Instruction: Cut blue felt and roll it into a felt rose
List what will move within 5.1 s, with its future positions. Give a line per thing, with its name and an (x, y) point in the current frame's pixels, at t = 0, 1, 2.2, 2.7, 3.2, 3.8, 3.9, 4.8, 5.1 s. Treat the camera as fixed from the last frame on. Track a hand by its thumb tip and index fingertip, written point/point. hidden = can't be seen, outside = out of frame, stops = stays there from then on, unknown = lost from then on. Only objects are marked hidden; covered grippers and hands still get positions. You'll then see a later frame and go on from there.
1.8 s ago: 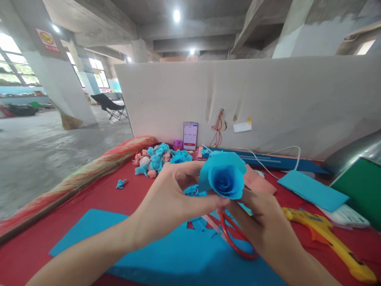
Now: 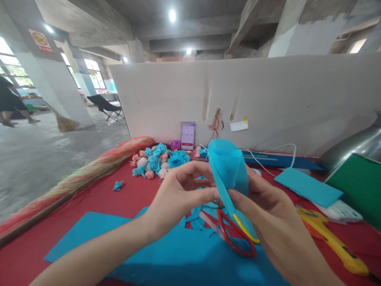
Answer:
blue felt rose on a wire stem: (228, 171) (225, 172) (226, 172) (222, 166) (255, 208) (265, 229) (265, 225) (257, 202) (259, 203)
left hand: (227, 195)/(220, 178) (208, 173)/(206, 166) (227, 192)/(222, 185) (213, 172)/(206, 163) (231, 210)/(225, 190) (239, 222)/(237, 197) (239, 217)/(235, 196) (206, 205)/(241, 192) (206, 208)/(240, 196)
right hand: (225, 188)/(215, 169) (218, 194)/(210, 173) (226, 196)/(210, 183) (243, 181)/(221, 178) unknown

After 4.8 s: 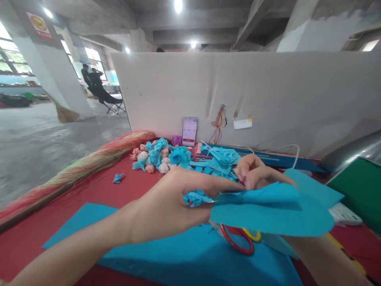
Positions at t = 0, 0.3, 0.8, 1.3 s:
blue felt rose on a wire stem: (271, 202) (272, 203) (273, 204) (262, 212)
left hand: (212, 202)/(252, 191) (212, 205)/(251, 195) (202, 201)/(241, 195) (206, 201)/(240, 193)
right hand: (254, 188)/(247, 197) (254, 186)/(245, 195) (256, 186)/(247, 197) (262, 205)/(248, 194)

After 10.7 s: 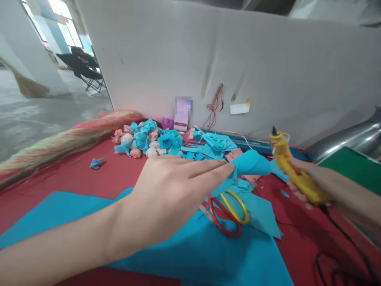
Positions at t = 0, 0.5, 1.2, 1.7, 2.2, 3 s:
blue felt rose on a wire stem: (250, 164) (258, 182) (304, 238) (315, 231) (317, 231) (313, 224)
yellow hot glue gun: hidden (281, 199) (271, 186) stops
left hand: (206, 180)/(230, 172) (209, 177)/(238, 178) (220, 211)/(284, 221) (224, 224)/(291, 231) (217, 221)/(292, 229) (226, 220)/(282, 224)

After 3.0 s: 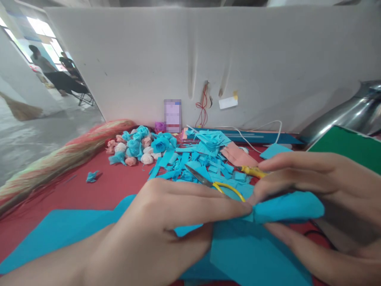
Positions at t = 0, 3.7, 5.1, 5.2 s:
blue felt rose on a wire stem: (281, 211) (265, 236) (235, 211) (234, 212)
left hand: (204, 218)/(253, 215) (227, 244)/(215, 233) (208, 232)/(211, 224) (207, 236)/(213, 225)
right hand: (261, 206)/(253, 170) (258, 237)/(250, 244) (249, 213)/(250, 222) (243, 220)/(244, 230)

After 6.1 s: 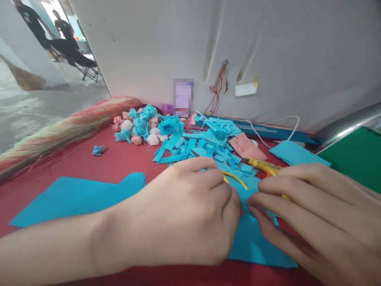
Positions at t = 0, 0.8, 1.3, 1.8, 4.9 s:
blue felt rose on a wire stem: (248, 199) (258, 206) (250, 195) (260, 187) (267, 204)
left hand: (228, 199)/(225, 209) (227, 201)/(234, 205) (231, 197)/(227, 195) (229, 191)/(227, 186) (234, 202)/(234, 208)
right hand: (258, 200)/(256, 215) (271, 183)/(271, 191) (268, 172)/(268, 196) (290, 200)/(292, 203) unknown

